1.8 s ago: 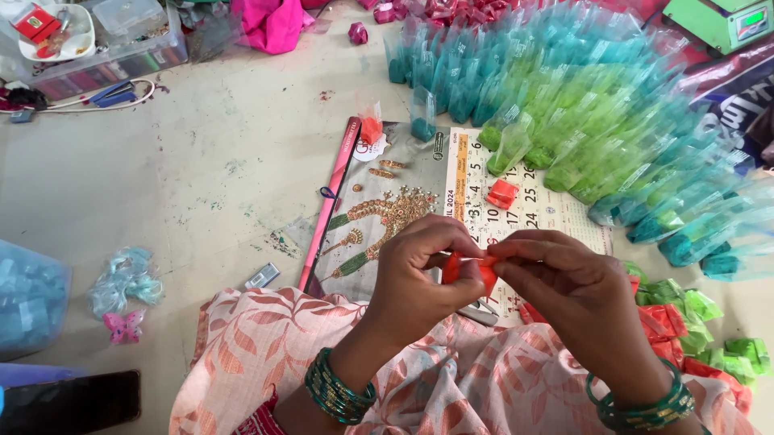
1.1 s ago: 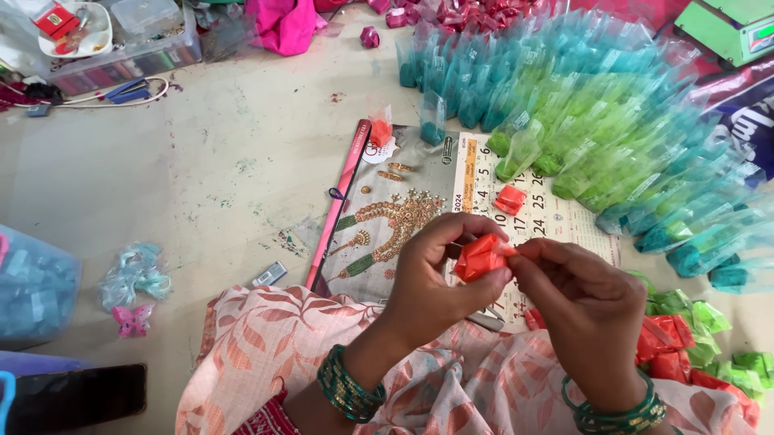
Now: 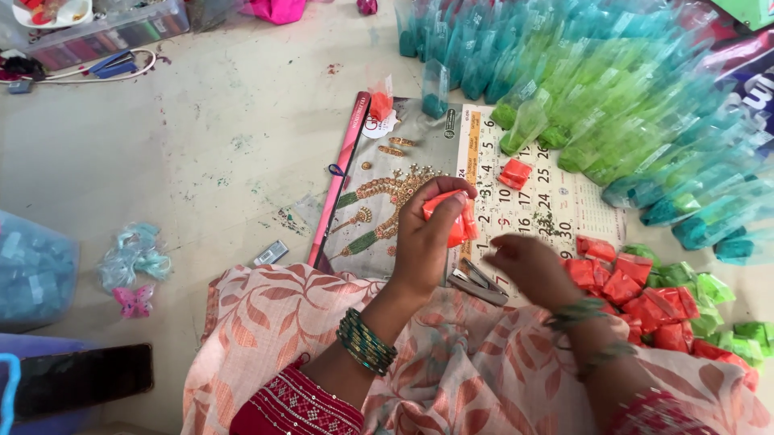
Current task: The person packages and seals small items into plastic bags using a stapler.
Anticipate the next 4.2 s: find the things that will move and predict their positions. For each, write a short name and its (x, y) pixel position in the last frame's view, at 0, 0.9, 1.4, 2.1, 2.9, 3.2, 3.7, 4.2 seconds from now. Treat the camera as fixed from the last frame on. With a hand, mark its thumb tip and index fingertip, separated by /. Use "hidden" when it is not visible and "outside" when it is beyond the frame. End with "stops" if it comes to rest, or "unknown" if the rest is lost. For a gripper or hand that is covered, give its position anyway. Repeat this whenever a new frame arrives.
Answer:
folded orange powder packet: (450, 216) (449, 221) (470, 228) (472, 230) (468, 231) (467, 240) (450, 235) (413, 223)
metal stapler: (479, 284) (492, 261) (514, 263) (502, 265) (510, 265) (504, 268) (477, 265) (456, 263)
left hand: (459, 197)/(469, 194) (467, 214)/(466, 207) (491, 234)/(489, 226) (488, 236)/(488, 236) (483, 258)/(484, 225) (482, 261)/(486, 244) (438, 211)/(447, 218) (393, 203)/(407, 204)
right hand: (486, 259)/(494, 244) (488, 278)/(476, 249) (489, 281)/(476, 246) (478, 284)/(476, 250) (482, 275)/(490, 246) (479, 272)/(489, 252) (457, 277)/(477, 241) (453, 269)/(461, 246)

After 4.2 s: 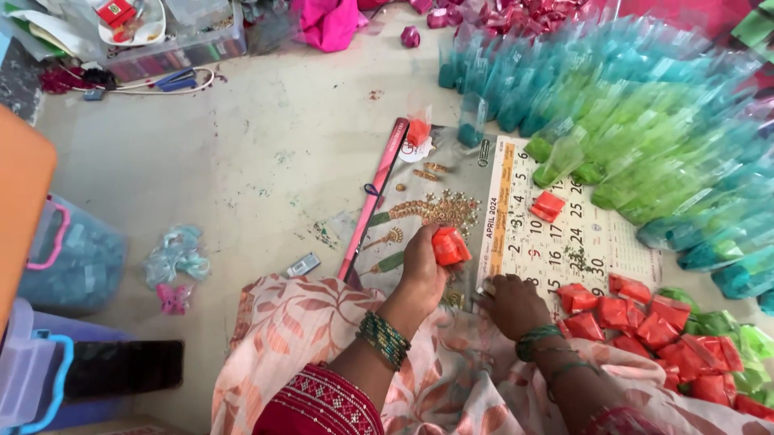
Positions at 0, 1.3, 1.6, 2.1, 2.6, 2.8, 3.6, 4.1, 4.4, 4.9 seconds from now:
metal stapler: (487, 290) (508, 306) stops
clear bag of orange powder: (417, 130) (417, 130) (417, 130) (452, 198) (500, 251) (504, 254) (511, 269) (473, 348) (481, 337) (489, 332)
left hand: (432, 225)/(446, 227) (432, 218)/(439, 212) (431, 218)/(437, 212) (421, 213)/(436, 217) (482, 236)/(498, 226) (481, 243)/(497, 232) (499, 258)/(507, 248) (477, 301)/(478, 302) (465, 290)/(467, 302) (488, 292)/(488, 305)
right hand: (485, 296)/(494, 274) (459, 182)/(458, 144) (426, 131)/(432, 85) (498, 182)/(494, 173) (517, 290)/(540, 237) (503, 284)/(507, 252) (543, 281)/(534, 263) (486, 328)/(480, 337) (495, 323)/(477, 321) (514, 303)/(484, 320)

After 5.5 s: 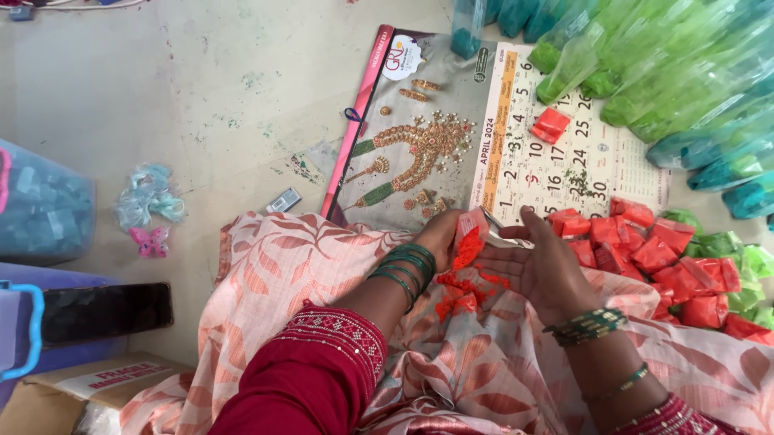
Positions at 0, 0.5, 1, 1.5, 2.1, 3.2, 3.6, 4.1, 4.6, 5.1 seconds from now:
clear bag of orange powder: (469, 242) (482, 222) (488, 226) (506, 221) (535, 228) (559, 223) (520, 241) (503, 222) (510, 216) (543, 233)
left hand: (474, 216)/(483, 226) (468, 212)/(492, 212) (478, 209)/(501, 218) (478, 205)/(484, 226) (473, 226)/(477, 193) (463, 209)/(464, 197) (487, 272)/(507, 214) (504, 252)/(519, 215) (494, 245)/(506, 205) (481, 222)/(490, 213)
right hand: (527, 212)/(497, 234) (543, 189)/(523, 163) (502, 206)/(511, 182) (548, 196)/(545, 201) (568, 204)/(568, 212) (586, 208)/(583, 218) (566, 222)/(560, 247) (535, 233)/(545, 208) (556, 228)/(552, 214) (568, 222)/(576, 209)

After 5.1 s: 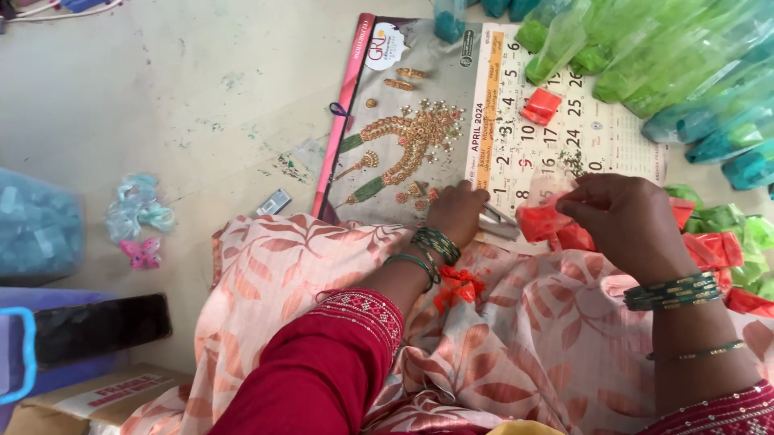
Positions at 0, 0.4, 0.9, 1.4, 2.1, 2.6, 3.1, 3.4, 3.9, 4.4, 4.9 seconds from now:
metal stapler: (495, 222) (460, 172) (450, 174) stops
clear bag of orange powder: (541, 219) (531, 211) (517, 211) stops
left hand: (480, 212)/(488, 203) (443, 172)/(437, 145) (432, 238)/(426, 232) (430, 298)/(425, 287) (473, 339)/(442, 331) (486, 403)/(481, 397) (480, 418)/(474, 406) (492, 421)/(479, 405) (456, 242)/(444, 234) (441, 251)/(429, 245) (448, 236)/(432, 236)
right hand: (565, 206)/(573, 192) (551, 209)/(552, 203) (493, 278)/(509, 280) (514, 317)/(525, 321) (568, 288)/(545, 268) (492, 284)/(471, 264) (483, 273)/(470, 260) (501, 271)/(482, 252) (542, 262)/(538, 245) (527, 296)/(552, 288) (539, 258)/(531, 261)

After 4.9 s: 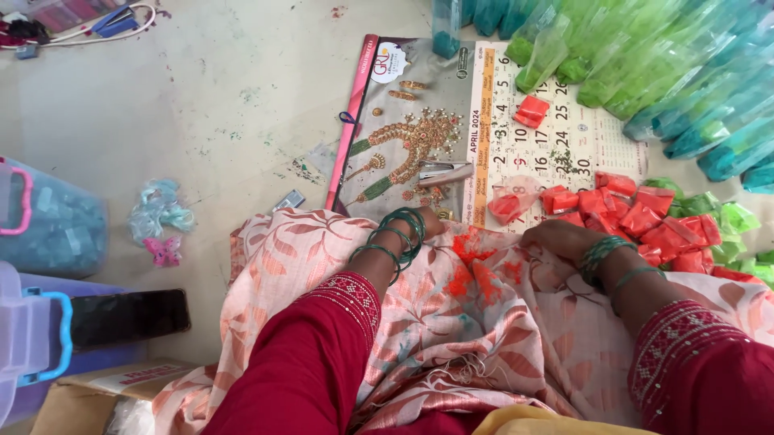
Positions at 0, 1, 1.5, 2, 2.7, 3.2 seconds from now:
left hand: (446, 229)/(431, 230) (470, 214)/(458, 216) (497, 213)/(508, 230) (521, 221)/(534, 238) (505, 243)/(515, 259) (499, 246)/(511, 265)
right hand: (531, 244)/(524, 248) (475, 270)/(501, 273) (487, 281)/(497, 283) (487, 291)/(495, 290) (495, 292)/(509, 283) (487, 340)/(494, 318)

